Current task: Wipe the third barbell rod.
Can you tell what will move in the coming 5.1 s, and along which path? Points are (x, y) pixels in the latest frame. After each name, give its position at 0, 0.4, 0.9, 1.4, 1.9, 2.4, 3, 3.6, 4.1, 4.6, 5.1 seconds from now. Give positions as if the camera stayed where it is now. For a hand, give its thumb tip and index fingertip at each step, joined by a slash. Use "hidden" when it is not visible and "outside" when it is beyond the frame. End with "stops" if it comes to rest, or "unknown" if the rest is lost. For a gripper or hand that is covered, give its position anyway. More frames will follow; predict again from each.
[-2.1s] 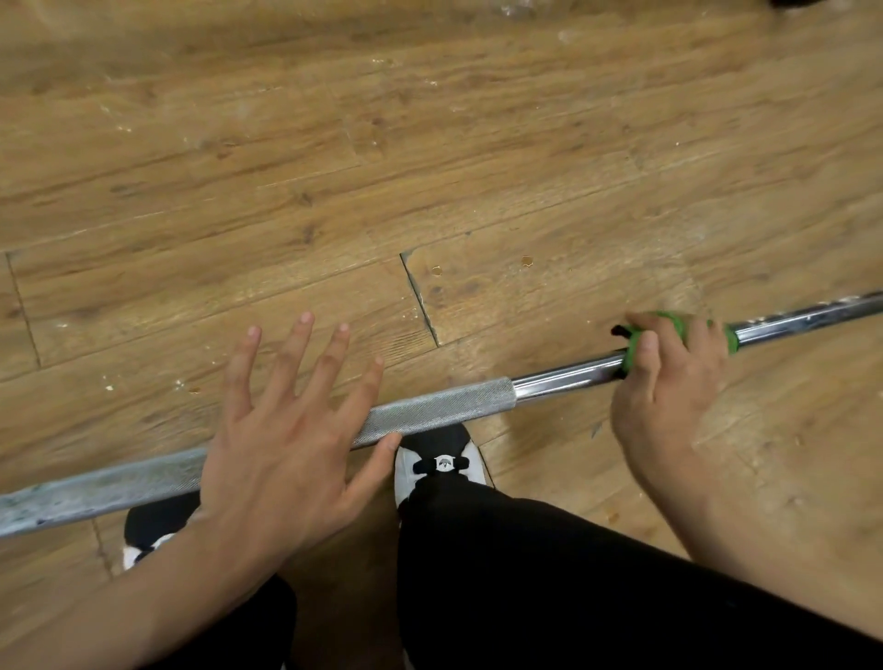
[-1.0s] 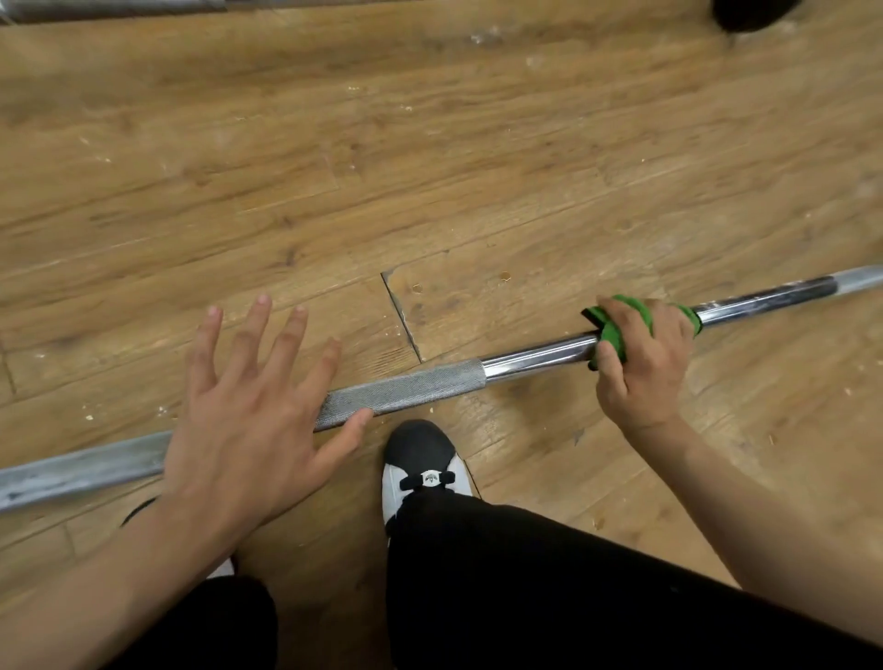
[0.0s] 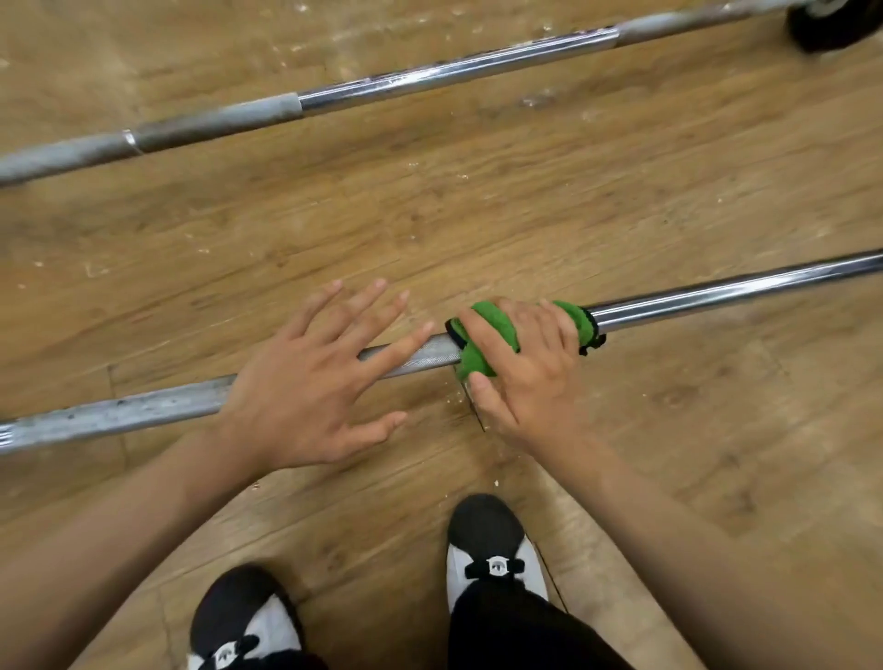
green cloth with black trim: (524, 336) (626, 266) (669, 253) (686, 269) (516, 304) (553, 281) (513, 287) (525, 357) (624, 406) (645, 409) (622, 388)
steel barbell with black grip plate: (717, 292) (723, 248) (747, 238) (760, 250) (737, 255) (728, 246) (704, 249) (731, 318) (773, 383) (745, 390) (721, 362)
left hand: (403, 405)/(419, 319) (396, 391)/(427, 300) (394, 394)/(429, 298) (396, 406)/(428, 314) (397, 400)/(424, 313) (391, 370)/(424, 297) (388, 379)/(415, 288) (412, 482)/(432, 365) (437, 585)/(451, 441) (439, 570)/(457, 452) (415, 549)/(438, 426)
right hand: (466, 352)/(464, 307) (582, 252)/(582, 240) (639, 239)/(634, 233) (638, 286)/(654, 248) (466, 335)/(463, 283) (495, 288)/(504, 262) (457, 285)/(465, 264) (475, 345)/(469, 320) (580, 386)/(568, 394) (590, 395)/(593, 378) (558, 393)/(571, 360)

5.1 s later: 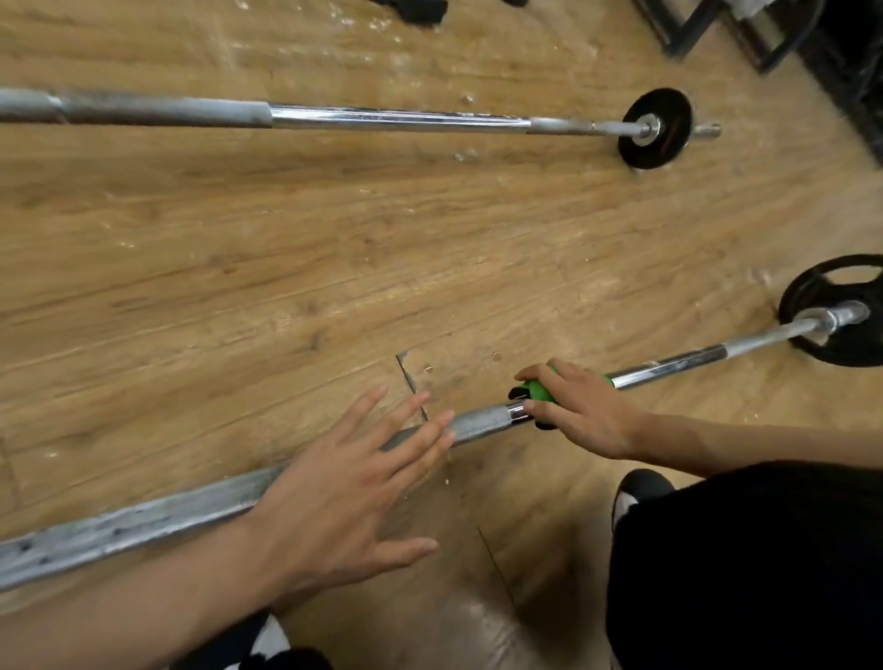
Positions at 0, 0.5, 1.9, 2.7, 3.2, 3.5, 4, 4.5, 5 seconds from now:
green cloth with black trim: (563, 395) (569, 380) (597, 327) (584, 317) (586, 316) (652, 310) (637, 342) (616, 395) (651, 413)
steel barbell with black grip plate: (637, 376) (640, 352) (638, 317) (636, 304) (636, 307) (633, 314) (641, 341) (652, 386) (659, 411)
left hand: (433, 532)/(436, 429) (477, 479)/(478, 393) (515, 417)/(525, 337) (529, 390)/(523, 310) (520, 399)/(520, 309) (525, 410)/(518, 318) (545, 455)/(535, 355) (553, 473)/(563, 395) (564, 497)/(573, 428)
right hand: (526, 400)/(517, 375) (535, 408)/(517, 364) (569, 357)/(554, 310) (558, 335)/(541, 300) (561, 329)/(542, 300) (631, 312)/(616, 295) (620, 352)/(598, 329) (599, 411)/(563, 384) (633, 417)/(594, 410)

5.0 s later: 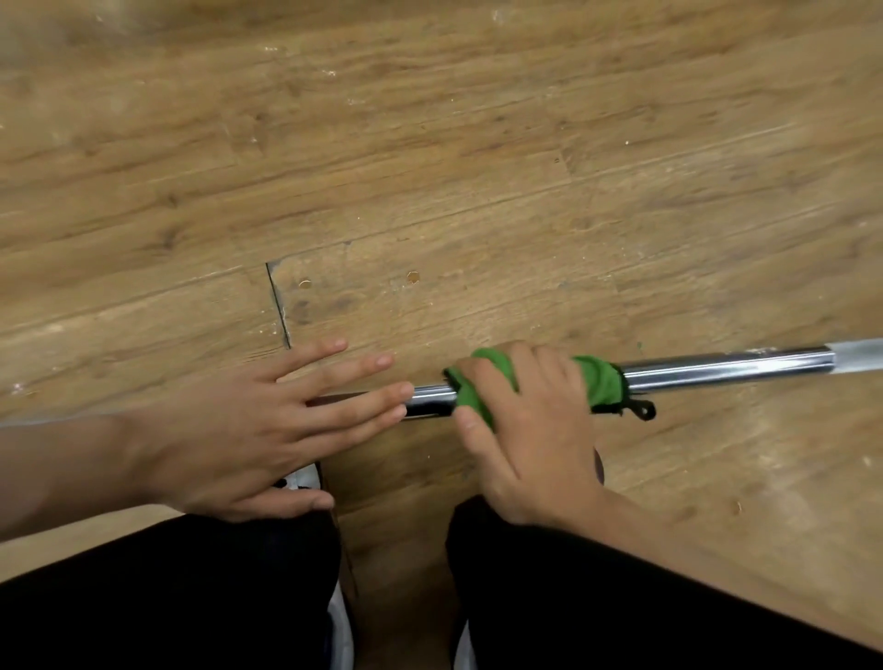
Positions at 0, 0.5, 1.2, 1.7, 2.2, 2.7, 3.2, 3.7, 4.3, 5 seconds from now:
green cloth with black trim: (538, 385) (598, 373) (593, 348) (663, 315) (593, 257) (537, 196) (665, 151) (602, 162) (576, 249) (658, 351)
steel barbell with black grip plate: (559, 385) (563, 381) (566, 355) (576, 322) (568, 258) (549, 196) (536, 170) (529, 173) (543, 251) (568, 368)
left hand: (342, 479)/(396, 386) (345, 462)/(399, 378) (340, 416)/(394, 347) (336, 378)/(390, 305) (368, 302)/(395, 225) (424, 258)/(414, 162) (425, 242)/(404, 142) (423, 243)/(401, 169) (439, 346)/(418, 231) (434, 456)/(466, 346)
right hand: (463, 385)/(467, 367) (515, 370)/(529, 351) (497, 338)/(522, 338) (596, 319)/(607, 279) (526, 273)/(530, 223) (453, 215)/(469, 168) (611, 143)/(635, 105) (541, 153)/(552, 134) (514, 267)/(518, 223) (591, 363)/(592, 321)

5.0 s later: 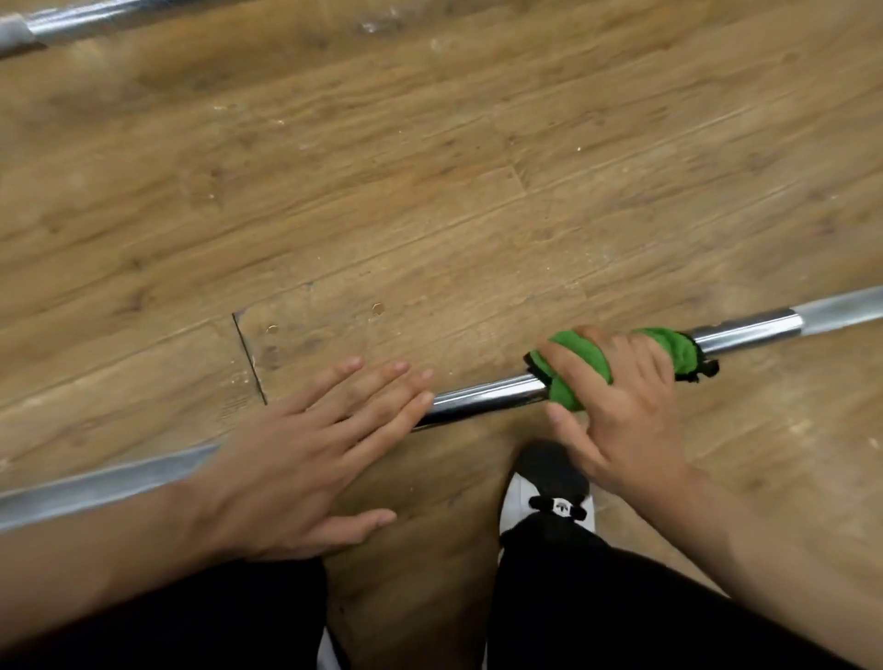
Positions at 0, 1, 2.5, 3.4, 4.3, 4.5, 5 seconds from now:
green cloth with black trim: (614, 362) (567, 403) (585, 271) (592, 217) (615, 227) (631, 221) (661, 200)
steel barbell with black grip plate: (524, 390) (522, 416) (493, 290) (445, 255) (487, 246) (501, 242) (523, 218)
left hand: (397, 496)/(418, 380) (405, 501)/(433, 398) (378, 379)/(400, 268) (356, 350)/(389, 233) (543, 307)/(529, 185) (531, 300)/(517, 190) (534, 296)/(522, 176)
right hand: (546, 383)/(549, 337) (471, 437)/(493, 372) (522, 299)/(533, 235) (519, 259)/(549, 209) (568, 258)/(550, 203) (585, 259)/(567, 200) (614, 211)/(599, 180)

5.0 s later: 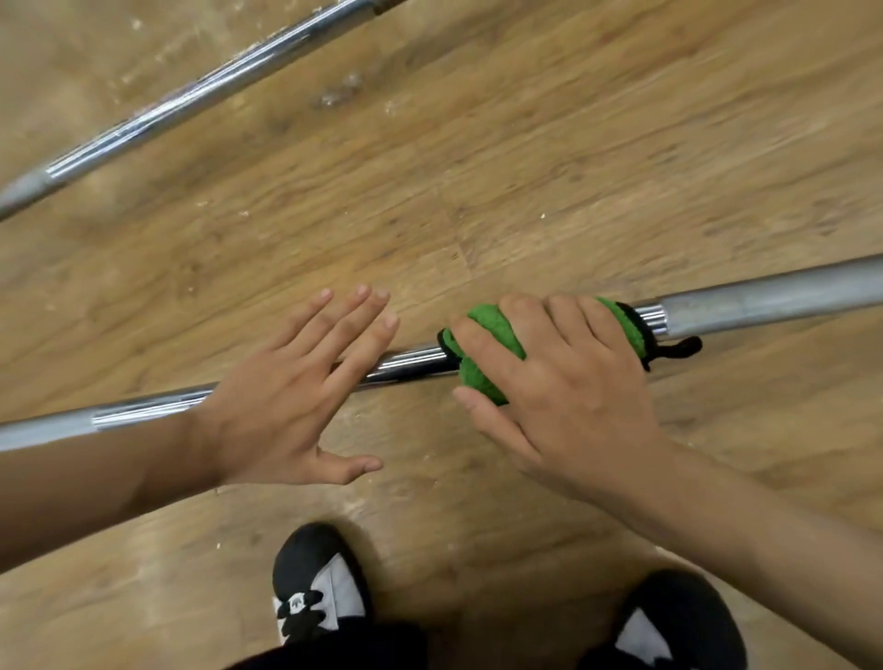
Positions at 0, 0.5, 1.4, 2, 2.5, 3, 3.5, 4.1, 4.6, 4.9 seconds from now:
green cloth with black trim: (546, 345) (600, 332) (553, 423) (636, 532) (577, 573) (535, 540) (504, 454) (539, 345) (782, 273) (513, 340)
steel barbell with black grip plate: (359, 373) (334, 373) (318, 442) (327, 546) (319, 586) (308, 558) (293, 476) (290, 391) (296, 369) (290, 382)
left hand: (392, 449)/(387, 307) (394, 403)/(384, 296) (408, 501)/(384, 369) (411, 580)/(371, 443) (421, 603)/(389, 474) (410, 582)/(385, 443) (409, 504)/(387, 378) (401, 412)/(376, 300) (404, 397)/(379, 281) (404, 406)/(378, 291)
right hand: (462, 370)/(475, 313) (489, 343)/(522, 296) (464, 423)/(493, 380) (523, 508)/(556, 470) (472, 594)/(499, 507) (436, 561)/(458, 480) (408, 477)/(434, 396) (455, 369)/(472, 310) (683, 253)/(696, 242) (419, 369)/(441, 312)

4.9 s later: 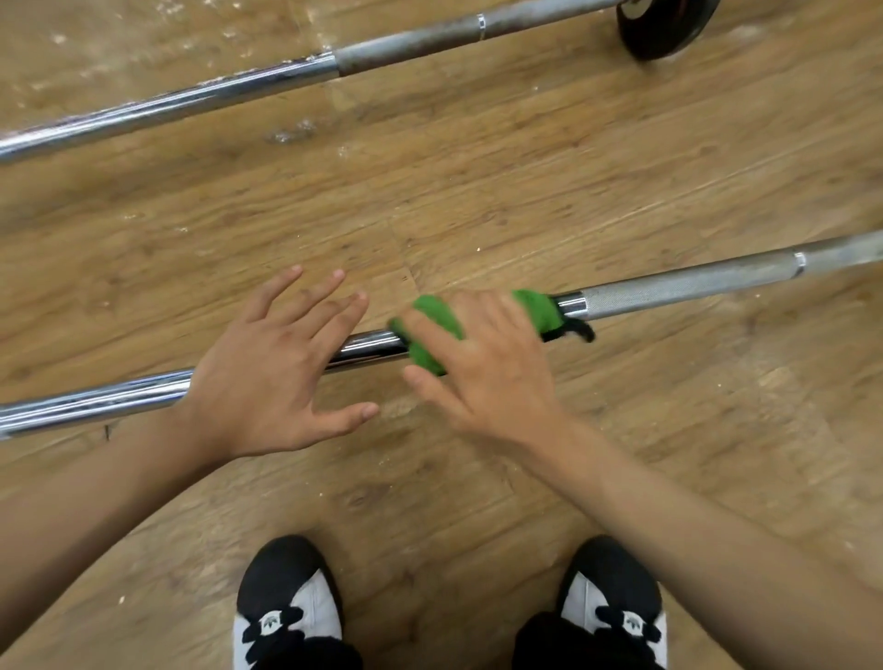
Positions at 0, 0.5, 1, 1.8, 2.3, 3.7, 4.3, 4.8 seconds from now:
green cloth with black trim: (479, 326) (640, 313) (722, 313) (608, 342) (652, 335) (862, 250) (804, 222) (793, 228)
steel barbell with black grip plate: (269, 369) (270, 398) (289, 412) (337, 418) (347, 404) (435, 329) (386, 298) (355, 312)
left hand: (382, 390)/(351, 293) (392, 422)/(361, 319) (396, 436)/(362, 340) (477, 452)/(489, 334) (468, 430)/(487, 329) (597, 358)/(564, 263) (573, 328)/(578, 251) (549, 358)/(564, 250)
right hand: (403, 349)/(414, 308) (578, 295)/(584, 300) (666, 299)/(664, 295) (534, 356)/(560, 329) (593, 361)/(602, 312) (849, 227)/(793, 233) (777, 204)/(739, 212) (751, 235)/(741, 211)

